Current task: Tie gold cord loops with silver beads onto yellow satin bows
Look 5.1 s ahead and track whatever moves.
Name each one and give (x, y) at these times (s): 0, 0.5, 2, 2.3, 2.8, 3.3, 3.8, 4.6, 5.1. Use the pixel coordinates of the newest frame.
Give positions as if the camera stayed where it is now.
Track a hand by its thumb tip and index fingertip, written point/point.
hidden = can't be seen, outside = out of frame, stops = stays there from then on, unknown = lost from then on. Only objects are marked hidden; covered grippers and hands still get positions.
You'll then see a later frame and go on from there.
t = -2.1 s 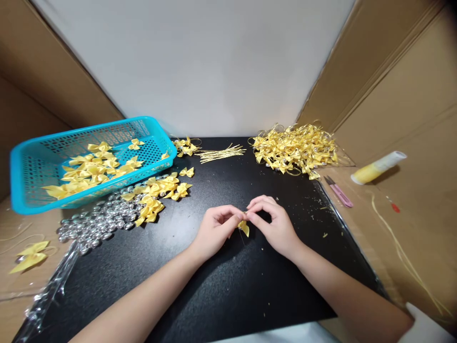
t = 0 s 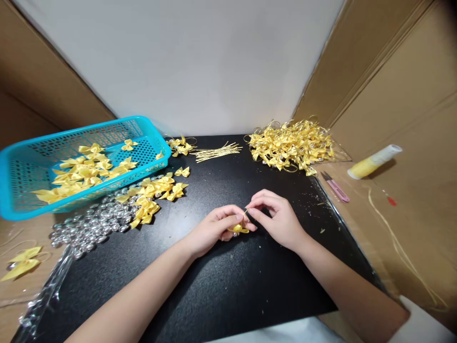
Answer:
yellow satin bow with bead and gold loop: (239, 230) (237, 230) (237, 229) (235, 219) (239, 215) (238, 217) (241, 213) stops
left hand: (247, 216)/(243, 224) (247, 216)/(243, 221) (247, 214)/(244, 220) (240, 207)/(238, 214) (244, 209)/(240, 215) (244, 210)/(241, 216) (234, 216)/(239, 213) (242, 215)/(247, 213) (235, 209)/(239, 204)

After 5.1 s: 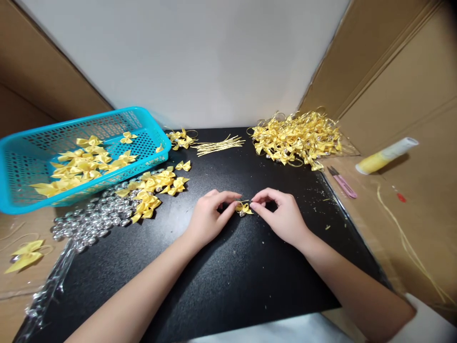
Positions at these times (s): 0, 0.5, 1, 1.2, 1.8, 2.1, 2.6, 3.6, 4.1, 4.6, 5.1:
left hand: (238, 204)/(242, 199) (235, 200)/(241, 199) (245, 202)/(247, 205) (242, 202)/(242, 204) (242, 200)/(243, 196) (242, 199)/(236, 197) (240, 201)/(238, 195) (239, 199)/(238, 199) (245, 205)/(242, 211) stops
right hand: (253, 204)/(253, 205) (252, 202)/(248, 198) (249, 199)/(244, 202) (254, 193)/(250, 195) (256, 196)/(252, 191) (243, 199)/(240, 200) (246, 198)/(243, 201) (246, 195)/(246, 199) (248, 199)/(242, 199) (241, 201)/(244, 206) (241, 201)/(244, 204)

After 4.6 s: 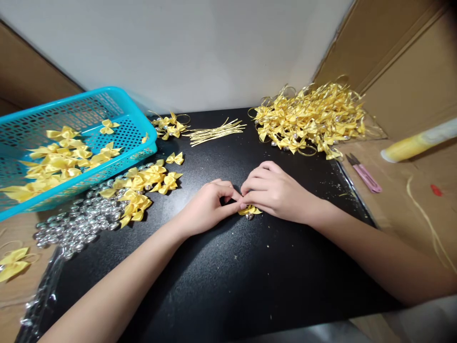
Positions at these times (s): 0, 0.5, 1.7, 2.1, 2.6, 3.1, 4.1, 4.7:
yellow satin bow with bead and gold loop: (250, 211) (251, 210) (258, 215) (260, 217) (261, 218) (262, 220) (261, 217) (260, 214)
pink thread snips: (365, 174) (365, 174) (365, 174) (365, 174) (365, 174) (365, 174) (365, 174) (363, 165)
thin gold thread: hidden hidden hidden (247, 198) (247, 197) (248, 198) (250, 191) (250, 183)
left hand: (246, 205)/(245, 210) (246, 206)/(244, 211) (250, 211)/(246, 218) (253, 214)/(249, 219) (255, 215)/(250, 221) (255, 215)/(250, 222) (255, 215)/(252, 221) (253, 212)/(250, 214)
right hand: (242, 201)/(245, 205) (242, 199)/(245, 202) (245, 190)/(247, 196) (247, 187)/(246, 192) (247, 186)/(246, 192) (246, 187)/(247, 196) (251, 176)/(249, 182) (345, 167)/(354, 168)

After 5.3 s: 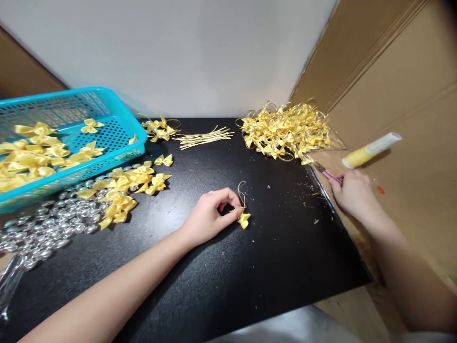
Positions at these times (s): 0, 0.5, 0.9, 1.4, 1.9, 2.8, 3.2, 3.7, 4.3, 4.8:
yellow satin bow with bead and gold loop: (243, 219) (243, 219) (243, 217) (242, 214) (242, 214) (243, 216) (243, 216) (246, 216) (246, 200) (243, 203)
pink thread snips: (331, 176) (294, 191) (264, 209) (260, 206) (259, 205) (333, 177) (331, 179) (334, 182) stops
thin gold thread: (240, 187) (239, 186) (239, 186) (238, 186) (239, 186) (230, 182) (225, 180) stops
left hand: (240, 209)/(238, 211) (242, 213)/(245, 212) (242, 216)/(247, 210) (242, 216)/(248, 206) (242, 216)/(248, 206) (213, 181)/(216, 180) (236, 202)/(228, 210) (236, 206)/(225, 217) (244, 206)/(240, 220) (238, 210)/(231, 221)
right hand: (326, 175)/(331, 182) (305, 192)/(298, 193) (265, 209)/(273, 219) (261, 205)/(272, 217) (260, 203)/(269, 216) (333, 180)/(335, 181) (332, 181)/(332, 179) (243, 201)/(243, 207) (252, 204)/(251, 207) (246, 209)/(246, 210)

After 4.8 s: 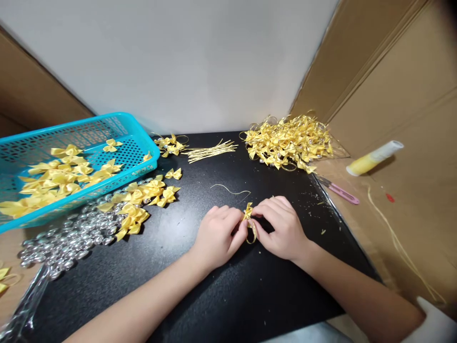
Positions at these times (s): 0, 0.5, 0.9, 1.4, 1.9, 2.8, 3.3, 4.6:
yellow satin bow with bead and gold loop: (248, 213) (251, 220) (251, 223) (252, 217) (251, 219) (251, 223) (248, 221) (248, 217)
right hand: (252, 219)/(252, 221) (254, 218)/(260, 231) (256, 216)/(264, 231) (254, 218)/(263, 234) (260, 221)/(263, 230) (258, 221)/(262, 233) (253, 214)/(259, 228) (274, 220)/(278, 235)

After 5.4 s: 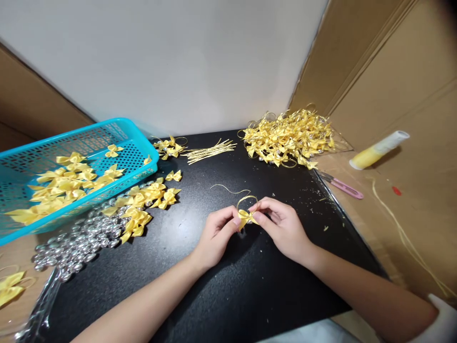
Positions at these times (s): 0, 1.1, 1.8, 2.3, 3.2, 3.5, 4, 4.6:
yellow satin bow with bead and gold loop: (247, 218) (247, 212) (249, 209) (247, 211) stops
pink thread snips: (342, 186) (334, 180) (334, 186) (272, 217) stops
left hand: (243, 217)/(238, 232) (243, 216)/(248, 219) (247, 218)/(252, 211) (249, 219)/(252, 207) stops
right hand: (252, 214)/(250, 218) (321, 183)/(325, 179) (325, 188)/(327, 184) (271, 217)/(270, 216) stops

